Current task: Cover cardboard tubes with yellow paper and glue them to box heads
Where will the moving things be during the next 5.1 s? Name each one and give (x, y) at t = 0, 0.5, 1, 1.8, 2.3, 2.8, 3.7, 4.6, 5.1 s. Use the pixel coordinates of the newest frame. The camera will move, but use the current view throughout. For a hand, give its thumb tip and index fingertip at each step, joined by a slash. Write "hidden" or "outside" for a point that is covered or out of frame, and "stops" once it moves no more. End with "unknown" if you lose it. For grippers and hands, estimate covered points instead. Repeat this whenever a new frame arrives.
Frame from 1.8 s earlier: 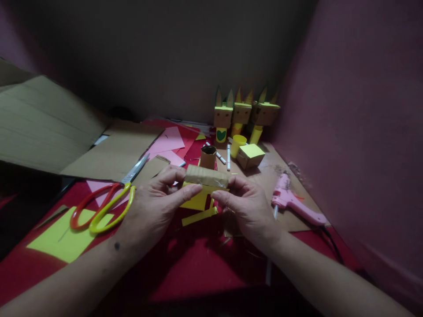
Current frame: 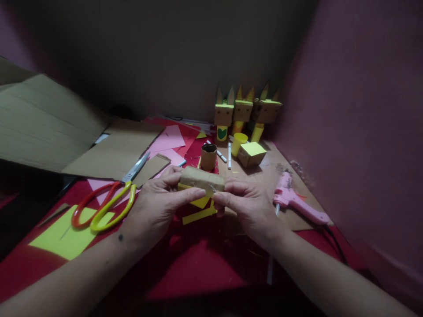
cardboard tube: (202, 180) (200, 178) (203, 179) (206, 179) (203, 180) (197, 170) (203, 171) (207, 170) hidden
yellow paper wrapping strip: (200, 198) (200, 199) (204, 199) (199, 196) (200, 199) (195, 201) (194, 213) (186, 217) (197, 233)
left hand: (209, 189)/(206, 182) (205, 188)/(203, 177) (208, 189)/(208, 180) (199, 182)/(202, 184) (207, 187)/(205, 182) (192, 175)/(190, 181) (200, 186)/(200, 183) (186, 174)/(188, 177) (204, 195)/(206, 191)
right hand: (211, 194)/(216, 208) (212, 193)/(217, 198) (214, 192)/(220, 201) (214, 189)/(222, 196) (212, 190)/(222, 197) (235, 165)/(217, 181) (213, 185)/(218, 194) (222, 166)/(231, 172) (220, 182)/(201, 177)

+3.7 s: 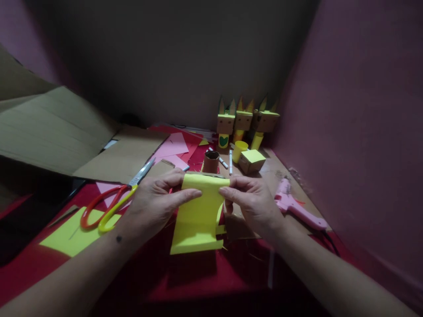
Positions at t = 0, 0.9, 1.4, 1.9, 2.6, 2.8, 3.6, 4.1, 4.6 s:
cardboard tube: (208, 175) (211, 175) hidden hidden (209, 200) (212, 199) (209, 202) (210, 200) (213, 198)
yellow paper wrapping strip: (200, 214) (192, 219) (202, 233) (232, 186) (211, 170) (212, 171) (212, 178) stops
left hand: (205, 189)/(205, 187) (192, 178)/(194, 181) (209, 198)/(210, 195) (207, 197)/(212, 174) (212, 197)/(218, 180) (209, 193)/(214, 175) (211, 205)/(219, 183) (214, 202)/(219, 184) (215, 199)/(218, 179)
right hand: (217, 188)/(222, 197) (225, 171)/(234, 177) (223, 186)/(206, 180) (217, 189)/(213, 182) (214, 195)/(207, 181) (214, 197)/(207, 183) (212, 198)/(206, 190) stops

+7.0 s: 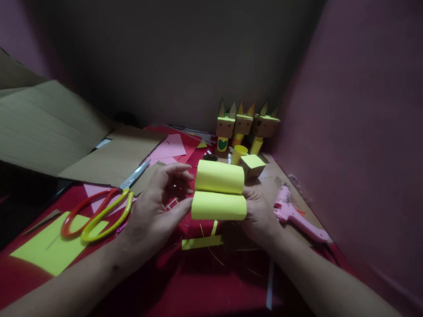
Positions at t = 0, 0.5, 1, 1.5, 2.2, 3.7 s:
cardboard tube: (219, 207) (216, 213) (216, 215) (214, 217) (213, 221) (211, 223)
yellow paper wrapping strip: (219, 192) (215, 198) (215, 198) (214, 202) (211, 205) (211, 207)
left hand: (195, 195)/(193, 171) (200, 202)/(212, 192) (200, 204)/(212, 192) (204, 210)/(214, 189) (213, 222)/(218, 204) (212, 226)/(216, 201)
right hand: (215, 206)/(214, 185) (211, 211)/(204, 193) (216, 213)/(209, 195) (214, 220)/(207, 197) (214, 219)/(204, 200) (214, 220)/(199, 214)

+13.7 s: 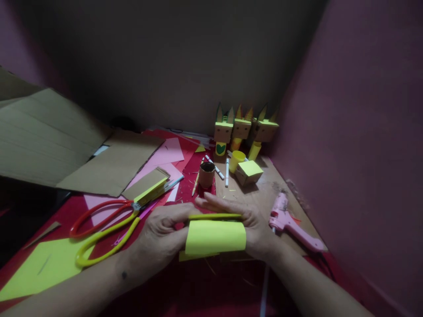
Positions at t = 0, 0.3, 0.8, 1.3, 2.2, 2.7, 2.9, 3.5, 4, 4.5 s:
cardboard tube: (215, 238) (207, 238) stops
yellow paper wrapping strip: (215, 236) (207, 236) stops
pink glue gun: (290, 225) (290, 225) (284, 215) (280, 225) (260, 269) (261, 267) (263, 267) (268, 263) (282, 259) (286, 258)
left hand: (205, 226)/(216, 228) (194, 223)/(202, 235) (192, 226)/(201, 236) (188, 225)/(201, 230) (188, 226)/(200, 233) (189, 224)/(202, 231) (189, 225)/(202, 230) (189, 225)/(201, 229) (189, 225)/(201, 228) (188, 224)/(201, 225)
right hand: (211, 249)/(202, 197) (255, 215)/(241, 190) (295, 228)/(292, 202) unknown

